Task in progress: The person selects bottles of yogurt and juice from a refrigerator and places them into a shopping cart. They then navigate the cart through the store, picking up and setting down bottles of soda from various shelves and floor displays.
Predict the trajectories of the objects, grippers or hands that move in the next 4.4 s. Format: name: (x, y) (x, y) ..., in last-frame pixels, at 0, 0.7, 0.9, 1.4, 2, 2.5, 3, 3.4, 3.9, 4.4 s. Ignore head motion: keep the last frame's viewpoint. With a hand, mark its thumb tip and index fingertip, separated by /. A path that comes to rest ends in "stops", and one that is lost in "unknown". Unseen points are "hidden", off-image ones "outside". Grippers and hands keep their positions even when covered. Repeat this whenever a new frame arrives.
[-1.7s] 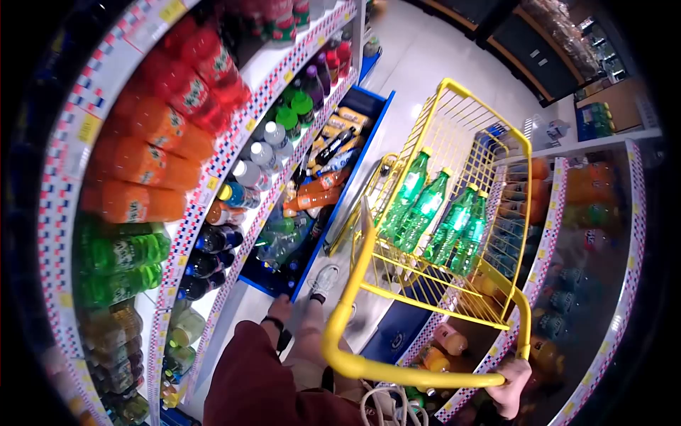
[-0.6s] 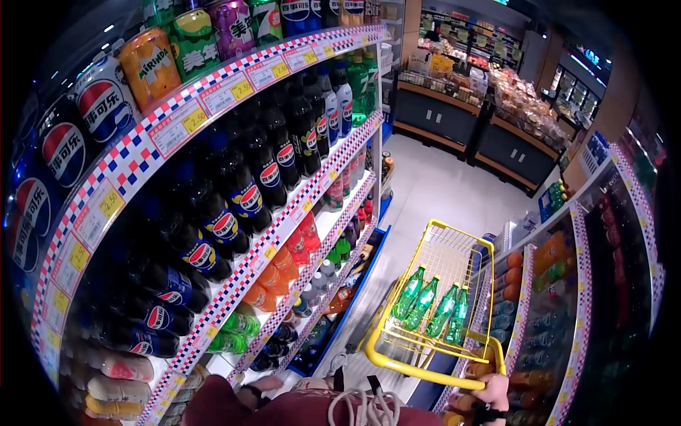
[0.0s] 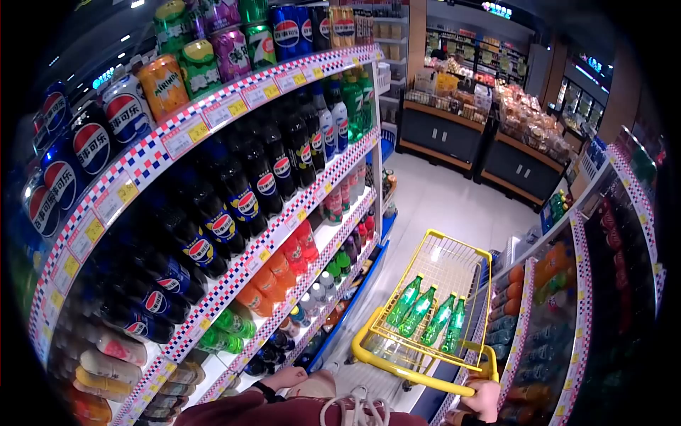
yellow shopping cart: (434, 307) (430, 292) (433, 290) (440, 289) (445, 242) (453, 186) (455, 154) (442, 135) (420, 115) (393, 100)
green soda bottle with yellow cap: (403, 302) (401, 285) (404, 282) (412, 280) (420, 238) (430, 187) (440, 156) (432, 140) (414, 122) (389, 105)
green soda bottle with yellow cap: (417, 312) (415, 294) (417, 291) (425, 290) (431, 244) (440, 190) (449, 158) (440, 140) (421, 120) (394, 103)
green soda bottle with yellow cap: (438, 321) (436, 302) (437, 300) (444, 299) (449, 252) (455, 194) (460, 159) (449, 139) (428, 118) (399, 101)
green soda bottle with yellow cap: (454, 326) (451, 308) (452, 306) (459, 305) (463, 258) (466, 197) (470, 160) (456, 137) (434, 116) (404, 99)
left hand: (307, 376)/(305, 375) (311, 366)/(307, 365) (318, 367)/(312, 363) (375, 330)/(378, 321) (394, 282)/(395, 275) (424, 217)/(421, 213) (447, 178)/(441, 177) (448, 158)/(441, 159) (433, 136)/(428, 139) (405, 115)/(401, 117)
right hand: (463, 391)/(468, 387) (462, 368)/(467, 364) (462, 364)/(467, 361) (460, 362)/(463, 357) (467, 314)/(469, 310) (482, 239)/(485, 236) (491, 188)/(492, 186) (482, 160)/(481, 158) (463, 131)/(461, 130) (427, 106)/(426, 106)

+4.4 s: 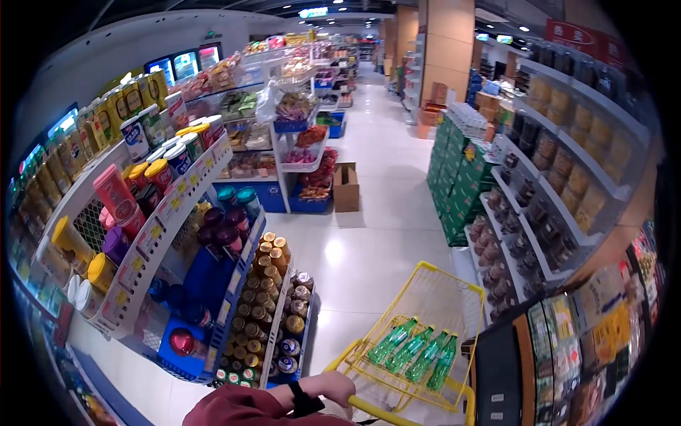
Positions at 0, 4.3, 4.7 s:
yellow shopping cart: (420, 341) hidden (445, 98)
green soda bottle with yellow cap: (392, 342) hidden (441, 96)
green soda bottle with yellow cap: (410, 350) hidden (443, 98)
green soda bottle with yellow cap: (427, 357) hidden (446, 99)
green soda bottle with yellow cap: (443, 363) hidden (451, 101)

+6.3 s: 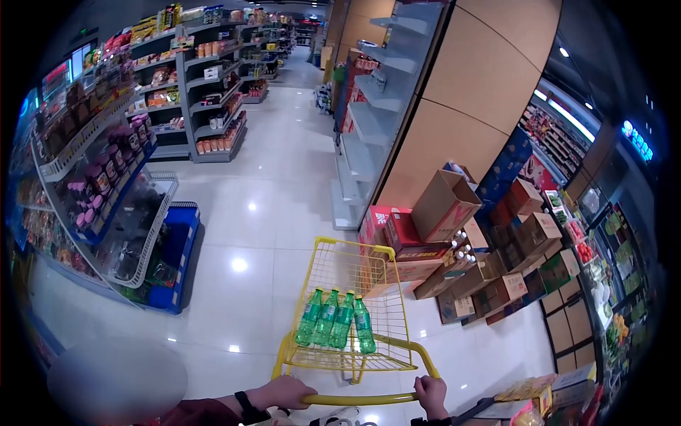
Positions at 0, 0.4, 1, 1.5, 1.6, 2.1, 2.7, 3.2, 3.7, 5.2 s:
yellow shopping cart: (347, 316) (370, 327) (455, 352) (518, 344) (529, 341) (560, 339) (581, 329) (591, 334) (597, 356) hidden
green soda bottle with yellow cap: (309, 318) (335, 319) (447, 335) (515, 327) (528, 322) (563, 322) (584, 318) (594, 321) (601, 345) hidden
green soda bottle with yellow cap: (326, 318) (351, 323) (450, 343) (515, 336) (527, 332) (560, 332) (581, 325) (591, 327) (598, 350) hidden
green soda bottle with yellow cap: (343, 321) (366, 328) (454, 352) (517, 346) (529, 342) (560, 340) (580, 331) (590, 333) (596, 355) hidden
green soda bottle with yellow cap: (363, 325) (387, 336) (474, 364) (531, 351) (542, 346) (570, 344) (589, 334) (597, 334) (602, 356) hidden
left hand: (308, 404)/(315, 395) (307, 404)/(316, 396) (398, 387)/(400, 383) (496, 346)/(497, 344) (513, 336)/(514, 335) (550, 322)/(551, 322) (578, 309)/(578, 310) (590, 308)/(590, 310) (599, 326)/(599, 329) unknown
right hand: (417, 378)/(420, 385) (420, 402)/(422, 409) outside (517, 398)/(514, 402) (530, 387)/(527, 392) (561, 366)/(558, 370) (583, 346)/(580, 350) (591, 340)/(589, 343) (600, 352)/(598, 353) unknown

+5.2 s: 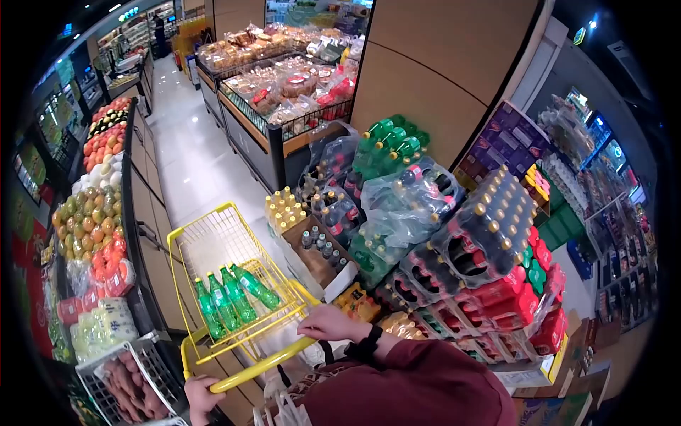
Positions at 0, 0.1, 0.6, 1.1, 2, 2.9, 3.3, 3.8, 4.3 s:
yellow shopping cart: (234, 288) (227, 271) (220, 222) (221, 212) (236, 232) stops
green soda bottle with yellow cap: (209, 309) (202, 292) (197, 234) (198, 222) (214, 246) stops
green soda bottle with yellow cap: (223, 304) (216, 286) (210, 232) (213, 221) (229, 246) stops
green soda bottle with yellow cap: (237, 296) (230, 279) (223, 227) (225, 217) (242, 238) stops
green soda bottle with yellow cap: (256, 288) (244, 267) (232, 205) (227, 191) (250, 219) (283, 164) (371, 255) (384, 257) (385, 243)
left hand: (225, 393)/(219, 383) (211, 374)/(206, 364) (188, 306)/(187, 305) (180, 289)/(185, 287) (225, 230)/(210, 223) (232, 213)/(222, 205) (254, 209)/(259, 197) (232, 217)/(231, 210) (238, 222)/(233, 212)
right hand: (304, 330)/(305, 330) (292, 313)/(293, 312) (266, 255)/(266, 256) (279, 246)/(279, 247) (247, 224)/(252, 212) (274, 177)/(285, 156) (357, 251)/(379, 248) (377, 244)/(382, 250) (399, 250)/(391, 242)

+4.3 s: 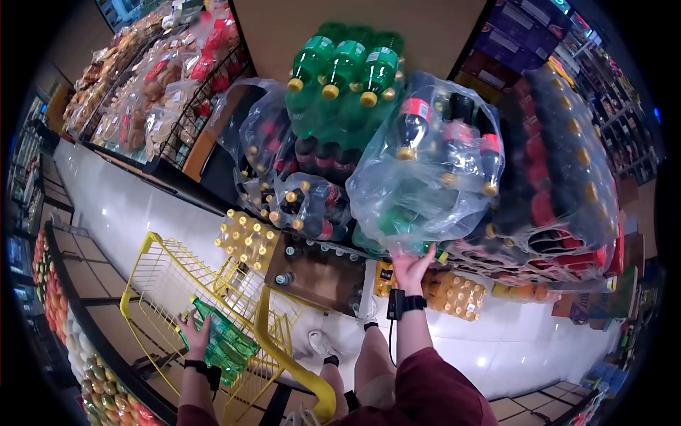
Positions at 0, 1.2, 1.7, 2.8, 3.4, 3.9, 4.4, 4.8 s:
green soda bottle with yellow cap: (223, 345) (223, 345) (223, 346) (152, 365) (167, 387) (184, 408) (209, 401) (151, 417)
green soda bottle with yellow cap: (228, 328) (228, 328) (227, 332) (192, 395) (283, 394) (437, 285) (426, 262) (423, 267)
green soda bottle with yellow cap: (412, 239) (402, 246) (405, 245) (399, 304) hidden hidden hidden hidden
left hand: (208, 317)/(193, 308) (204, 304)/(191, 308) (199, 303)/(198, 307) outside outside outside outside outside
right hand: (437, 241)/(415, 228) (413, 270)/(412, 257) (410, 260)/(417, 244) outside (297, 419)/(279, 421) (434, 284)/(428, 289) (424, 265)/(426, 240) (421, 278)/(421, 248)

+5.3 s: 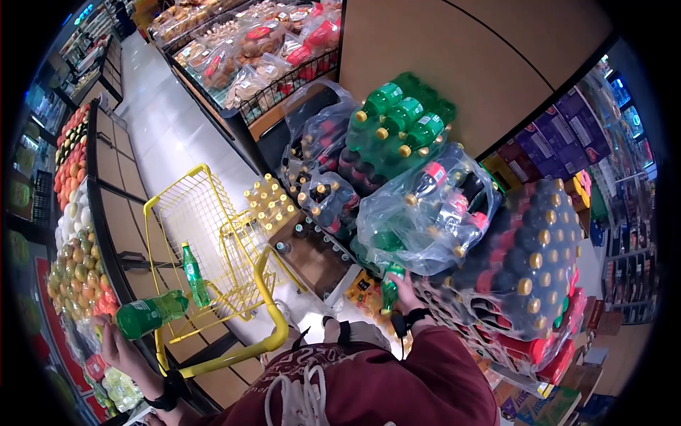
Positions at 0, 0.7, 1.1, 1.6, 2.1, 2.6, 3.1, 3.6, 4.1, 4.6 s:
green soda bottle with yellow cap: (147, 314) (165, 309) (163, 318) (167, 312) (166, 321) (165, 324) (171, 319) (176, 318) (175, 320) (176, 314)
green soda bottle with yellow cap: (392, 282) (399, 285) (383, 257) (387, 265) (383, 246) (374, 246) (388, 283) (395, 273) (393, 265) (378, 258)
left hand: (112, 327)/(105, 315) (132, 318)/(131, 310) (135, 322)/(133, 316) (143, 319)/(139, 314) (143, 328)/(140, 323) (145, 331)/(141, 328) (149, 325)/(147, 323) (155, 324)/(154, 322) (153, 324)/(152, 322) (153, 317)/(152, 315)
right hand: (389, 272)/(394, 263) (390, 275)/(397, 257) (381, 265)/(393, 243) (382, 265)/(387, 248) (378, 241)/(385, 226) (371, 257)/(381, 237) (386, 301)/(394, 277) (391, 269)/(397, 258) (400, 249)/(399, 238) (396, 233)/(386, 236)

